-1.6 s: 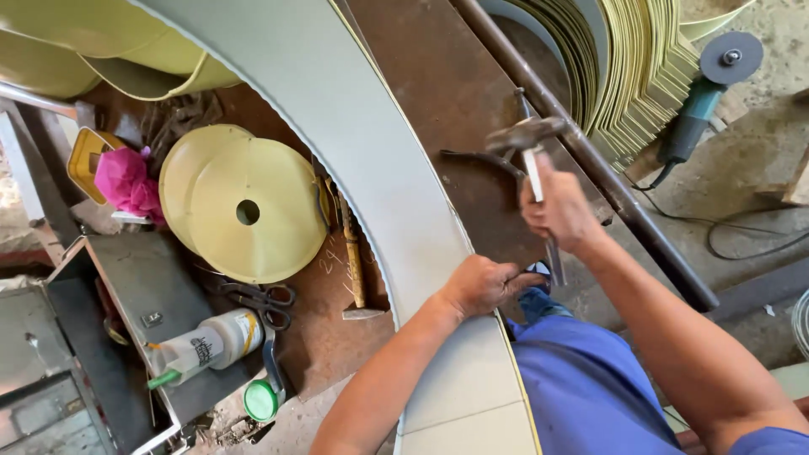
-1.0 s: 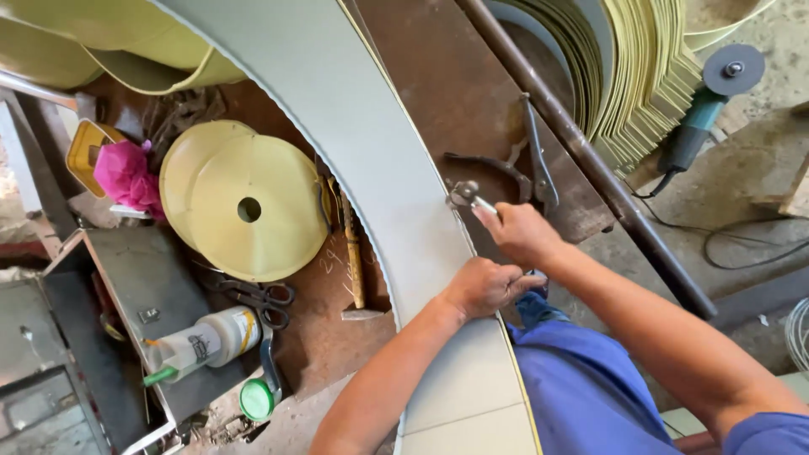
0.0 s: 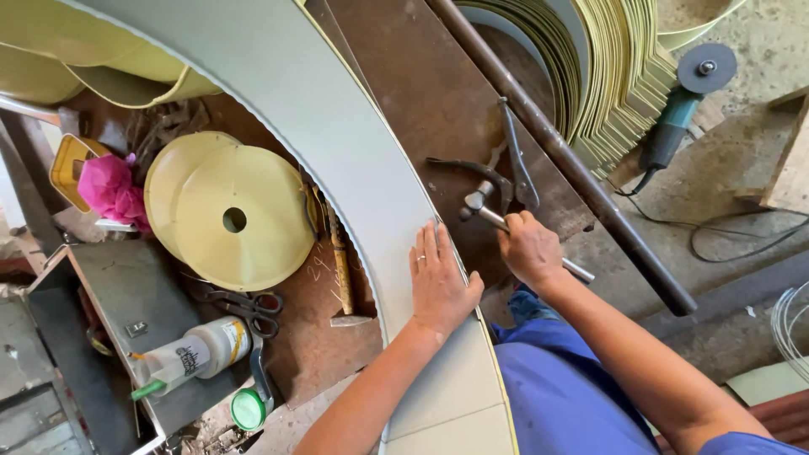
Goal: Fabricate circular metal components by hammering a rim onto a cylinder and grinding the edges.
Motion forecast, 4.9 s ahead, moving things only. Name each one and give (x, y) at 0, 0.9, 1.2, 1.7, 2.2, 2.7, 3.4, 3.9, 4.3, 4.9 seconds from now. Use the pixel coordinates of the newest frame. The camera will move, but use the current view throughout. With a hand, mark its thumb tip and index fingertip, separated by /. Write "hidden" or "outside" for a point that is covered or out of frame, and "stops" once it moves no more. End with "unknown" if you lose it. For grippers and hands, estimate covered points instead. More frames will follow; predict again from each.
large yellow and grey sheet-metal ring: (354, 164) (369, 189) (397, 203) (410, 232) (402, 246) (390, 188) (354, 191) (372, 157) (370, 140) (371, 145)
ball-peen hammer with steel handle: (499, 222) (511, 237) (511, 237) hidden hidden hidden hidden (479, 206) (460, 141) (400, 131)
left hand: (473, 273)/(439, 224) (239, 407)/(291, 342) unknown
right hand: (499, 232)/(508, 228) (447, 252)/(454, 256) (452, 239)/(453, 240) (423, 218)/(434, 219) (422, 224)/(426, 221) (398, 238)/(410, 222) (456, 218)/(464, 199) (484, 209)/(472, 192) (436, 131)/(431, 129) (385, 136)/(385, 123)

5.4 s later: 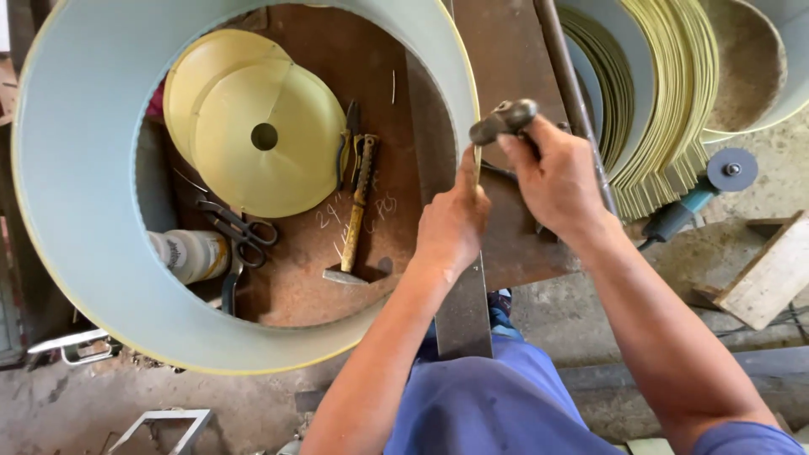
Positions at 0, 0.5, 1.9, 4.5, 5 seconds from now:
large yellow and grey sheet-metal ring: (464, 107) (462, 113) (460, 146) (349, 168) outside
ball-peen hammer with steel handle: (521, 131) (515, 152) (544, 221) hidden (528, 245)
left hand: (480, 192)/(466, 139) (478, 194)/(463, 143) (445, 262)/(437, 247) unknown
right hand: (517, 127)/(518, 116) (512, 152)/(514, 136) (520, 216)/(522, 197) (577, 231)/(549, 196) (703, 155)/(613, 158)

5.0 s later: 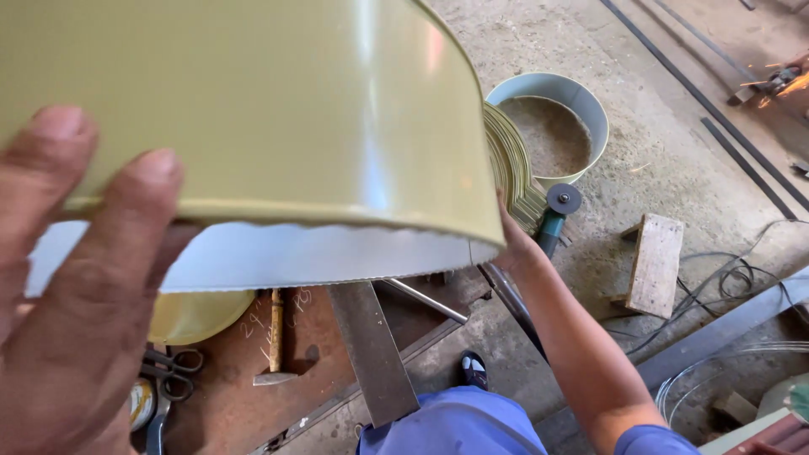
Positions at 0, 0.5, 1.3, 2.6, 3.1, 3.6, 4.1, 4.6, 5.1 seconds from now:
large yellow and grey sheet-metal ring: (291, 139) (392, 224) (357, 274) (368, 278) (354, 246) (331, 267) (359, 281) (365, 311) (356, 321)
teal angle grinder: (552, 224) (552, 224) (552, 224) (552, 224) (552, 224) (558, 229) (632, 282) (435, 273) (371, 236)
right hand: (470, 192)/(434, 210) (459, 177)/(462, 178) (457, 164)/(457, 163) (417, 194)/(416, 201) (553, 244)/(557, 248) (540, 248)/(559, 252) (619, 318)/(621, 292) (445, 301)/(427, 285) (380, 258)/(390, 239)

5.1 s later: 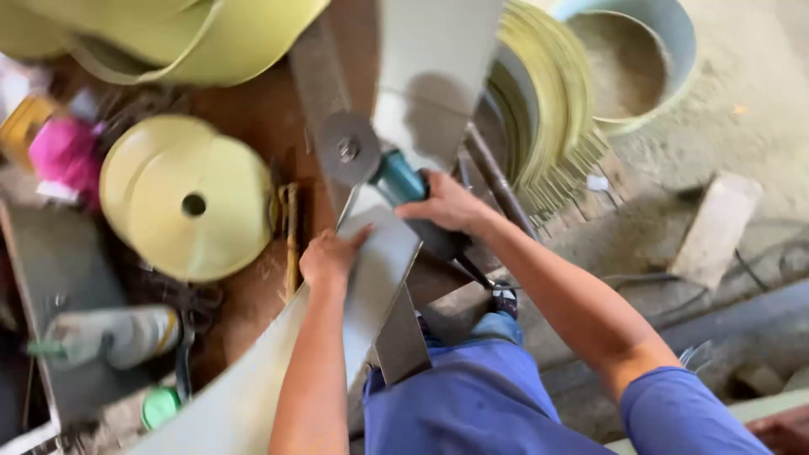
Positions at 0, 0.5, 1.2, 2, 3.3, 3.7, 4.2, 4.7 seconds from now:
large yellow and grey sheet-metal ring: (379, 272) (406, 295) (467, 314) (386, 394) (420, 398) (430, 389) (416, 374) (419, 374)
teal angle grinder: (402, 186) (431, 207) (441, 174) (485, 148) (535, 157) (537, 143) (603, 139) (621, 202)
left hand: (383, 226)/(346, 243) (401, 240)/(363, 260) (481, 263)/(430, 281) (523, 247)/(474, 266) (562, 242)/(507, 260) (568, 241)/(521, 260) (515, 242)/(493, 255) (520, 236)/(501, 250)
right hand: (409, 211)/(424, 188) (435, 230)/(435, 208) (425, 183)/(424, 182) (473, 168)/(475, 169) (521, 172)/(516, 187) (519, 165)/(519, 169) (593, 171)/(596, 145) (627, 228)/(631, 191)

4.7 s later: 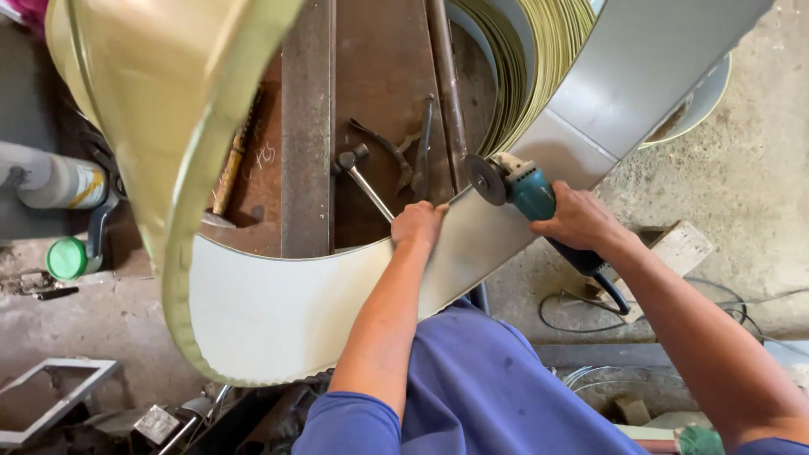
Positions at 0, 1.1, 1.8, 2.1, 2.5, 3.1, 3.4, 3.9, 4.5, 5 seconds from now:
large yellow and grey sheet-metal ring: (310, 303) (356, 183) (389, 177) (384, 180) (371, 179) (333, 175) (326, 170) (327, 161) (339, 164) (309, 308)
teal angle grinder: (532, 196) (526, 199) (547, 217) (553, 225) (549, 228) (522, 191) (520, 189) (519, 189) (520, 188) (488, 128)
left hand: (446, 204)/(427, 213) (438, 202)/(416, 207) (396, 225)/(375, 224) (400, 228)/(378, 224) (407, 227)/(383, 219) (448, 207)/(419, 190) (449, 205)/(419, 185) (447, 203)/(418, 180) (452, 208)/(429, 194) (473, 217)/(427, 223)
right hand: (535, 224)/(555, 191) (527, 220)/(549, 192) (525, 217)/(536, 197) (525, 219)/(538, 203) (525, 220)/(526, 200) (524, 221)/(544, 196) (523, 222)/(543, 194) (524, 221)/(542, 197) (524, 219)/(541, 196) (477, 140)/(475, 154)

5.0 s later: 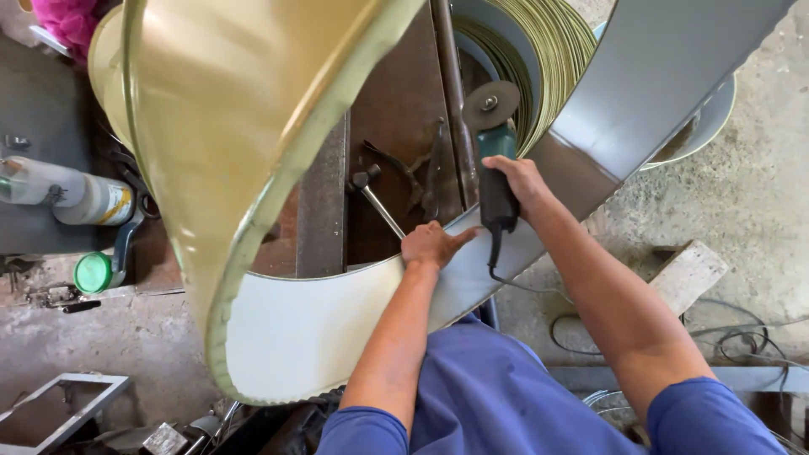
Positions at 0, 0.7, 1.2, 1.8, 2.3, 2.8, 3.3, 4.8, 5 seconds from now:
large yellow and grey sheet-metal ring: (322, 322) (312, 325) (466, 260) (509, 207) (506, 199) (514, 218) (426, 230) (281, 87) (270, 67)
teal angle grinder: (497, 149) (483, 141) (593, 276) (611, 243) (592, 205) (593, 209) (572, 188) hidden hidden
left hand: (483, 234)/(438, 241) (476, 230)/(438, 235) (459, 226)/(430, 235) (468, 226)/(430, 237) (464, 227)/(426, 233) (470, 228)/(432, 241) (401, 216)/(359, 226) (192, 91)/(176, 98) (174, 69)/(157, 68)
right hand: (487, 161)/(485, 174) (471, 154)/(471, 163) (591, 303)/(560, 277) (585, 244)/(589, 249) (570, 201)/(589, 214) (568, 214)/(583, 218) (531, 238)/(525, 190) (175, 28)/(192, 46) outside/(177, 8)

